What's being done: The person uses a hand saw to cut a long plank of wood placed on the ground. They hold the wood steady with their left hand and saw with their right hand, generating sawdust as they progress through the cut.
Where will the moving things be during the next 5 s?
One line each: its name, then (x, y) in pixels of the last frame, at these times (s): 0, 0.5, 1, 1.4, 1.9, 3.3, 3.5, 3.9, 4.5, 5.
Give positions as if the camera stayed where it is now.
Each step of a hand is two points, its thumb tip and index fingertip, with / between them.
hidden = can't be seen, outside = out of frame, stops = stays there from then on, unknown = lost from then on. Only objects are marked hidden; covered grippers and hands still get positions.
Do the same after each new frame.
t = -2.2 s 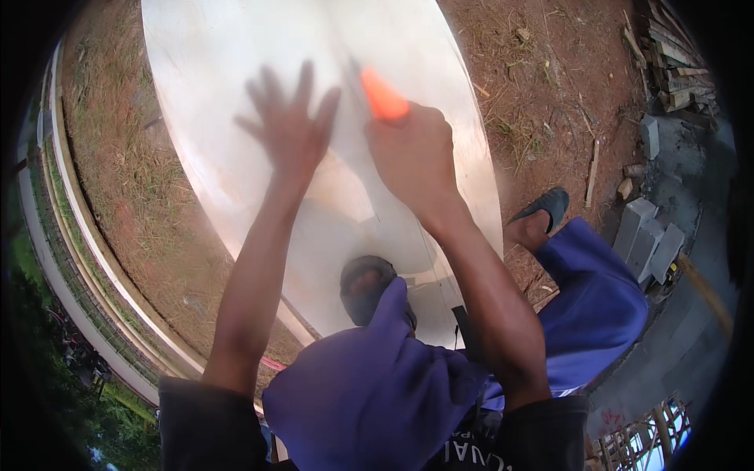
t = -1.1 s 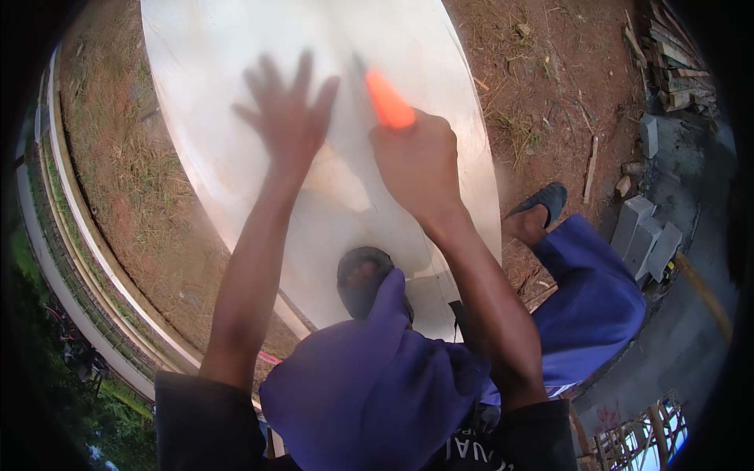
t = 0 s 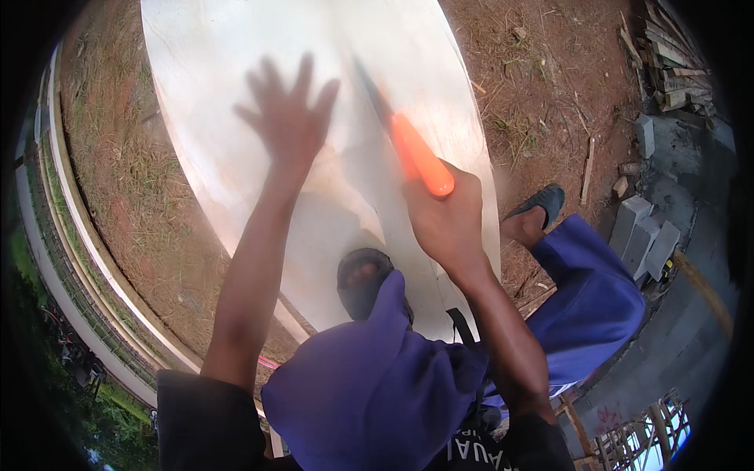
hand saw with orange handle: (396, 120) (394, 101) (391, 95) (425, 201) (438, 234) (438, 234) (429, 218) (450, 275) (512, 144) (629, 184)
right hand: (420, 194)/(422, 195) (412, 185)/(417, 185) (408, 169)/(412, 176) (436, 262)/(434, 244) (451, 296)/(451, 271) (456, 309)/(454, 281) (446, 286)/(445, 261) (464, 344)/(468, 314) (486, 264)/(502, 215) (635, 227)/(632, 214)

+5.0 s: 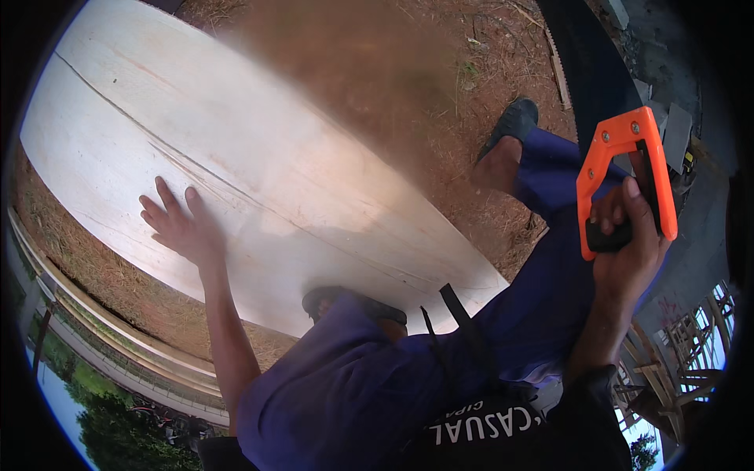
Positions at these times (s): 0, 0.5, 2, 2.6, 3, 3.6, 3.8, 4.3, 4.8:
hand saw with orange handle: (608, 112) (627, 169) (552, 293) (558, 422) outside hidden hidden outside (569, 452)
left hand: (190, 187)/(158, 179) (164, 195)/(138, 191) unknown
right hand: (628, 187)/(622, 158) (651, 219)/(639, 205) (603, 276)/(545, 269) (598, 429)/(556, 410) outside unknown

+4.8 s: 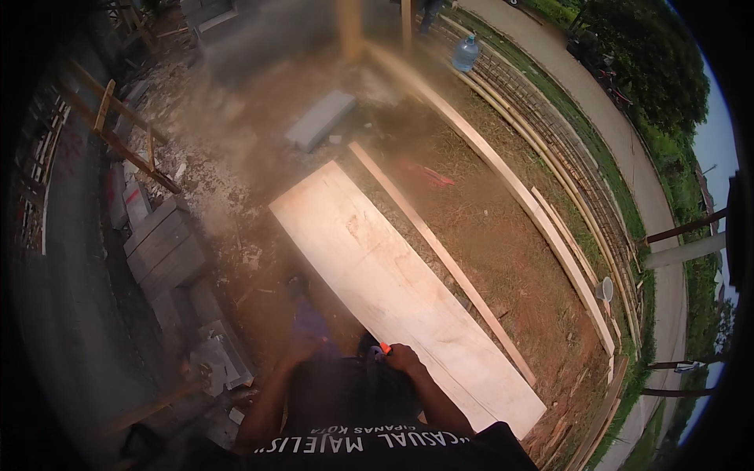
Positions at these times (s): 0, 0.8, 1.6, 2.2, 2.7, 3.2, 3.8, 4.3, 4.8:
hand saw with orange handle: (383, 347) (333, 304) (284, 253) (304, 253) (337, 246) (325, 247) (346, 242) (373, 209) (334, 195)
left hand: (326, 340)/(320, 344) (270, 301)/(270, 302) (257, 306)/(262, 310) (256, 320)/(266, 321) (272, 334)/(272, 340) (259, 305)/(259, 312) (257, 321)/(265, 317) (325, 255)/(325, 261) (300, 263)/(297, 270)
right hand: (381, 354)/(391, 357) (340, 321)/(344, 312) (293, 286)/(295, 264) (315, 281)/(315, 262) (361, 265)/(356, 250) (335, 273)/(339, 254) (352, 265)/(353, 247) (387, 224)/(380, 214) (342, 208)/(342, 202)

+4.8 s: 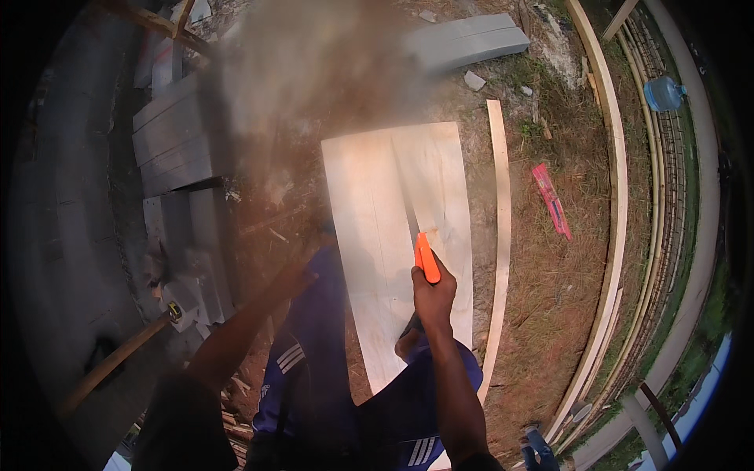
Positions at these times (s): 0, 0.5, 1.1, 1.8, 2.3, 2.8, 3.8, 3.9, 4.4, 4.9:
hand saw with orange handle: (418, 230) (380, 197) (382, 202) (382, 200) (377, 199) (373, 169) (373, 138) (369, 182) (377, 194) (379, 200)
left hand: (318, 277)/(311, 278) (351, 155)/(347, 150) (362, 139)/(358, 138) (364, 132)/(360, 136) (362, 133)/(355, 140) (363, 133)/(358, 133) (367, 131)/(361, 132) (361, 134)/(356, 135) stops
right hand: (417, 270)/(424, 249) (380, 227)/(387, 207) (379, 231)/(387, 212) (380, 227)/(388, 209) (377, 224)/(383, 205) (374, 195)/(377, 175) (373, 173)/(370, 163) (375, 202)/(375, 184) (382, 214)/(379, 198) (383, 215)/(380, 203)

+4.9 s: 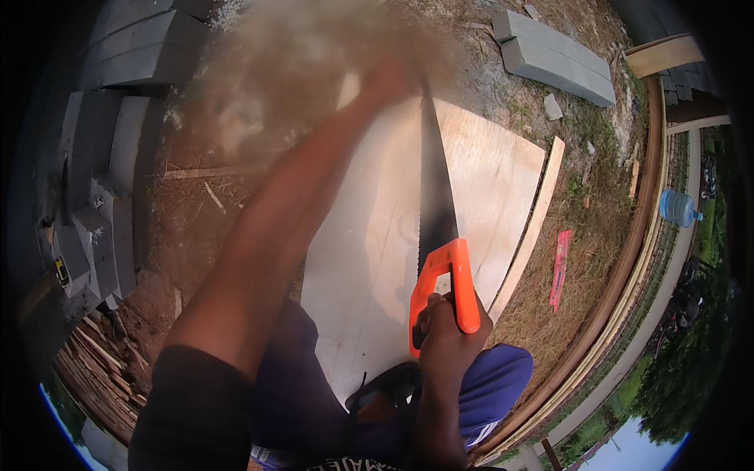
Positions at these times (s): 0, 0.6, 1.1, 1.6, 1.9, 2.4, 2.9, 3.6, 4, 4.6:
hand saw with orange handle: (439, 230) (449, 211) (457, 200) (464, 195) (465, 180) (457, 203) (446, 168) (452, 107) (445, 141) (453, 115)
left hand: (425, 88)/(407, 88) (417, 98)/(409, 75) (346, 210)/(294, 174) (353, 272)/(305, 223) (353, 286)/(312, 225) (344, 273)/(308, 215) (357, 290)/(319, 231) (360, 288)/(325, 227) stops
right hand: (438, 264)/(437, 236) (436, 272)/(455, 235) (433, 253)/(449, 225) (448, 248)/(446, 241) (449, 226)/(448, 244) (433, 253)/(427, 262) (436, 209)/(432, 226) (439, 155)/(437, 167) (441, 179)/(435, 178) (439, 153)/(440, 170)

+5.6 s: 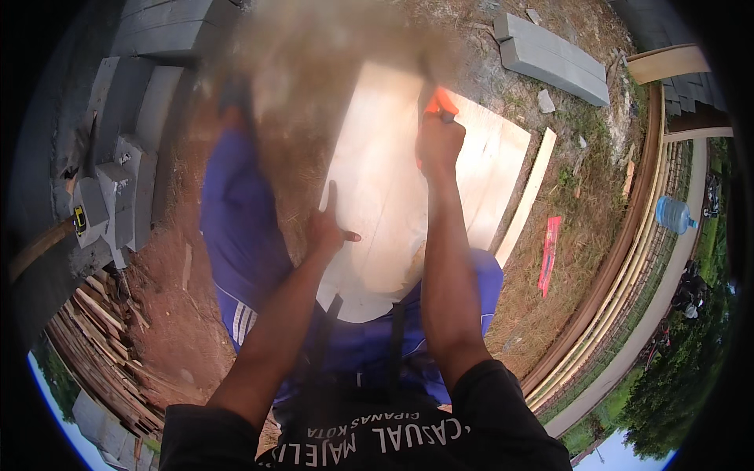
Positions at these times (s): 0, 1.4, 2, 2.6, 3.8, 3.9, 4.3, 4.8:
hand saw with orange handle: (437, 97) (419, 162) (413, 165) (420, 181) (445, 97) (429, 102) (440, 95) (433, 106)
left hand: (358, 242)/(329, 184) (342, 236)/(320, 180) (334, 232)/(311, 177) (355, 244)/(325, 188) (358, 240)/(329, 181) (351, 242)/(321, 183) (359, 241)/(331, 182) (357, 239)/(329, 180)
right hand: (429, 125)/(423, 135) (402, 210)/(405, 197) (396, 203)/(393, 204) (414, 212)/(410, 222) (423, 125)/(422, 140) (414, 135)/(413, 151) (425, 124)/(423, 138) (427, 140)/(421, 153)

